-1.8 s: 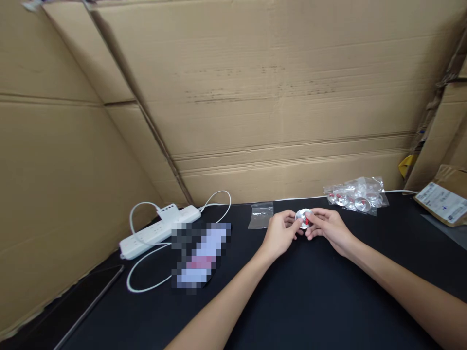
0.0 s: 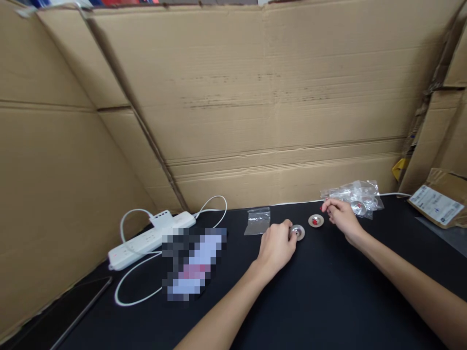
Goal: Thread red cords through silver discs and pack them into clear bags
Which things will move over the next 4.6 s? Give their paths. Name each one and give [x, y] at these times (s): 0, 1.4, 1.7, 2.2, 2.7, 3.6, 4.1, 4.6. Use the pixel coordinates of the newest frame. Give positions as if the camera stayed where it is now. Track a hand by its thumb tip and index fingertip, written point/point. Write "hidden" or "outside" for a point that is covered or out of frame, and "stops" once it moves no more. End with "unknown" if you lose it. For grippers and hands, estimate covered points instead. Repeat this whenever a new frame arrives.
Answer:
silver disc: [298, 232] hidden hidden hidden [299, 238] [291, 231] [300, 225] [300, 222]
short red cord: hidden hidden [311, 223] [318, 213] [316, 220] [301, 226] [305, 223] [307, 222]
left hand: [294, 231]/[295, 230] [319, 254]/[310, 224] [320, 253]/[315, 227] [317, 249]/[308, 223] [305, 243]/[305, 233] [297, 226]/[296, 229] [306, 223]/[302, 223] [306, 226]/[303, 221]
right hand: [327, 207]/[323, 209] [308, 226]/[312, 237] [310, 210]/[320, 227] [318, 212]/[320, 212] [316, 219]/[310, 220] [298, 230]/[295, 231] [306, 222]/[303, 229] [305, 222]/[302, 229]

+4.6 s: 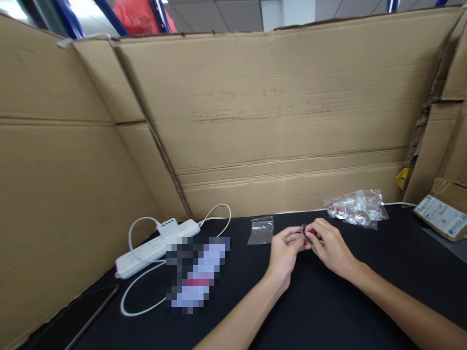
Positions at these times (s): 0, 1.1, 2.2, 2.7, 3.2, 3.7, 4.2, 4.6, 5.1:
silver disc: [304, 231] [302, 231] [302, 232] [300, 231] [302, 231] [307, 234] [309, 236] [296, 233] [295, 241]
short red cord: [312, 231] [305, 234] [300, 232] [300, 231] [302, 231] [308, 235] [310, 237] [295, 232] [293, 241]
left hand: [310, 236]/[307, 230] [304, 235]/[303, 235] [301, 232]/[300, 234] [302, 234]/[301, 235] [303, 232]/[301, 235] [311, 233]/[306, 240] [307, 228]/[309, 237] [295, 230]/[296, 235] [291, 236]/[292, 235]

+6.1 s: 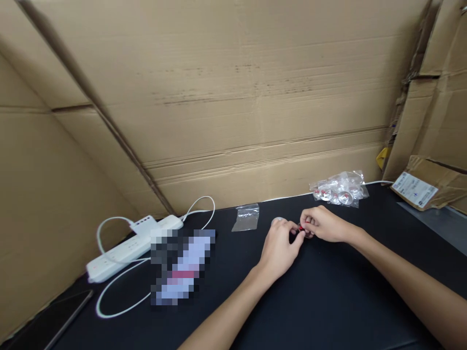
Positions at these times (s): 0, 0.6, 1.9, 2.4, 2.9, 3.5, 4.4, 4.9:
silver disc: [278, 223] [278, 223] [278, 223] [278, 223] [278, 223] [280, 225] [291, 223] [286, 217]
silver disc: [304, 230] [291, 220] [291, 212] [291, 215] [296, 211] [301, 207] [294, 209] [287, 215]
short red cord: hidden hidden hidden hidden [280, 226] [280, 224] [292, 223] hidden
short red cord: [301, 228] [300, 218] [298, 212] [294, 215] [296, 212] [301, 208] hidden hidden
left hand: [303, 233]/[304, 235] [293, 215]/[289, 219] [293, 216]/[291, 212] [294, 218]/[292, 215] [280, 212]/[280, 212] [281, 224]/[283, 222] [285, 214]/[291, 216] [285, 216]/[289, 212]
right hand: [305, 226]/[305, 231] [298, 220]/[292, 223] [297, 215]/[292, 214] [293, 226]/[289, 199] [298, 208]/[303, 209] [301, 207]/[299, 205] [301, 212]/[291, 206] [294, 223]/[280, 212]

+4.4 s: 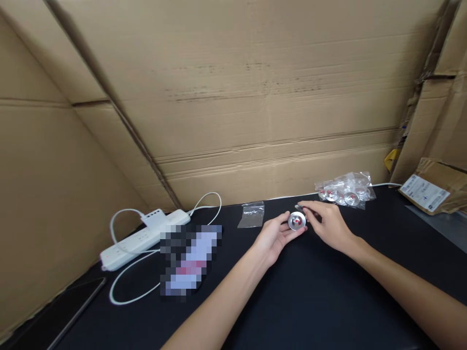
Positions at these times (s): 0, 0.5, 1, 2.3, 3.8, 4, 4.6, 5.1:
silver disc: [297, 222] [292, 216] [294, 214] [297, 212] [303, 200] [295, 207] [300, 206] [290, 215]
silver disc: [300, 208] [293, 214] [295, 212] [297, 211] [303, 200] [295, 207] [300, 206] [290, 215]
short red cord: [297, 222] hidden hidden [296, 215] [303, 201] [296, 211] [302, 208] [292, 218]
short red cord: hidden hidden [299, 214] [296, 214] [303, 201] [296, 211] [302, 208] [292, 218]
small clear zip bag: [251, 215] [251, 215] [251, 215] [251, 215] [253, 214] [262, 217] [282, 211] [281, 210]
left hand: [291, 213]/[296, 215] [290, 214]/[294, 211] [294, 212]/[298, 209] [289, 205]/[297, 208] [256, 214]/[244, 216] [264, 221]/[256, 217] [286, 216]/[285, 207] [288, 210]/[285, 206]
right hand: [306, 211]/[296, 205] [299, 222]/[286, 210] [297, 218]/[291, 206] [296, 218]/[292, 208] [303, 207]/[302, 202] [299, 213]/[295, 209] [304, 209]/[302, 210] [295, 219]/[290, 219]

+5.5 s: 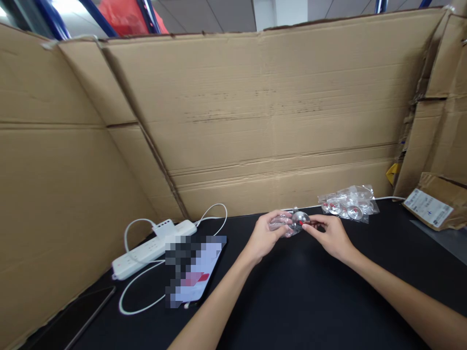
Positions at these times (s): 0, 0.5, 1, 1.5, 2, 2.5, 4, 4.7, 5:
silver disc: [300, 221] [300, 223] [299, 224] [300, 238] [300, 230] [298, 236] [305, 240] [303, 240] [302, 237]
silver disc: [300, 221] [300, 223] [299, 224] [300, 238] [300, 230] [298, 236] [305, 240] [303, 240] [302, 237]
short red cord: [301, 223] [304, 225] [302, 227] [302, 229] [302, 230] [300, 236] [306, 241] stops
short red cord: [301, 223] [304, 225] [302, 227] [302, 229] [302, 230] [300, 236] [306, 241] stops
small clear zip bag: [287, 224] [289, 223] [293, 236] [301, 248] [298, 235] [298, 230] [303, 234] stops
left hand: [295, 227]/[293, 218] [296, 228]/[295, 220] [302, 233]/[301, 221] [311, 243]/[306, 230] [305, 231]/[295, 228] [299, 224]/[292, 223] [297, 226]/[296, 227] [292, 222]/[296, 225] [297, 227]/[296, 222]
right hand: [305, 225]/[301, 223] [305, 228]/[301, 226] [304, 229]/[303, 224] [306, 237]/[304, 235] [309, 218]/[309, 214] [306, 225]/[307, 225] [308, 224]/[308, 223] [313, 219]/[310, 222] [308, 224]/[310, 218]

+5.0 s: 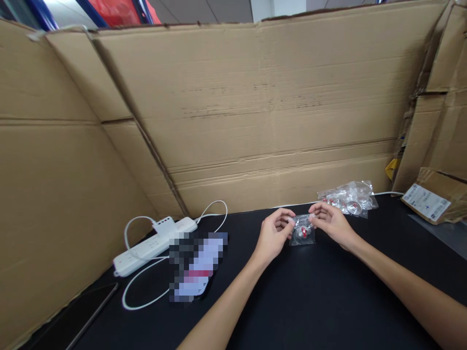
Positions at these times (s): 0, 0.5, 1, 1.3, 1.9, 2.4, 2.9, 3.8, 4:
silver disc: [302, 231] [304, 242] [304, 247] [301, 247] [307, 231] hidden hidden hidden hidden
silver disc: [302, 231] [304, 242] [304, 247] [301, 247] [307, 231] hidden hidden hidden hidden
short red cord: [304, 233] [305, 240] [304, 242] [301, 242] hidden hidden hidden hidden hidden
short red cord: [304, 233] [305, 240] [304, 242] [301, 242] hidden hidden hidden hidden hidden
small clear zip bag: [302, 230] [304, 240] [304, 245] [302, 244] [309, 235] [298, 223] [286, 219] [266, 211] [268, 212]
pile of bagged discs: [349, 198] [349, 198] [349, 198] [349, 198] [350, 198] [339, 199] [305, 201] [300, 206] [301, 208]
left hand: [297, 222]/[296, 216] [303, 229]/[302, 231] [300, 233]/[296, 244] [296, 234]/[294, 243] [307, 235]/[309, 217] [297, 230]/[301, 214] [296, 206]/[292, 195] [292, 210]/[290, 200] [294, 211]/[294, 207]
right hand: [308, 218]/[309, 213] [302, 228]/[304, 230] [305, 233]/[307, 236] [306, 233]/[307, 235] [324, 208]/[322, 203] [339, 199]/[347, 189] [300, 205]/[308, 194] [309, 211]/[315, 198] [308, 220]/[314, 203]

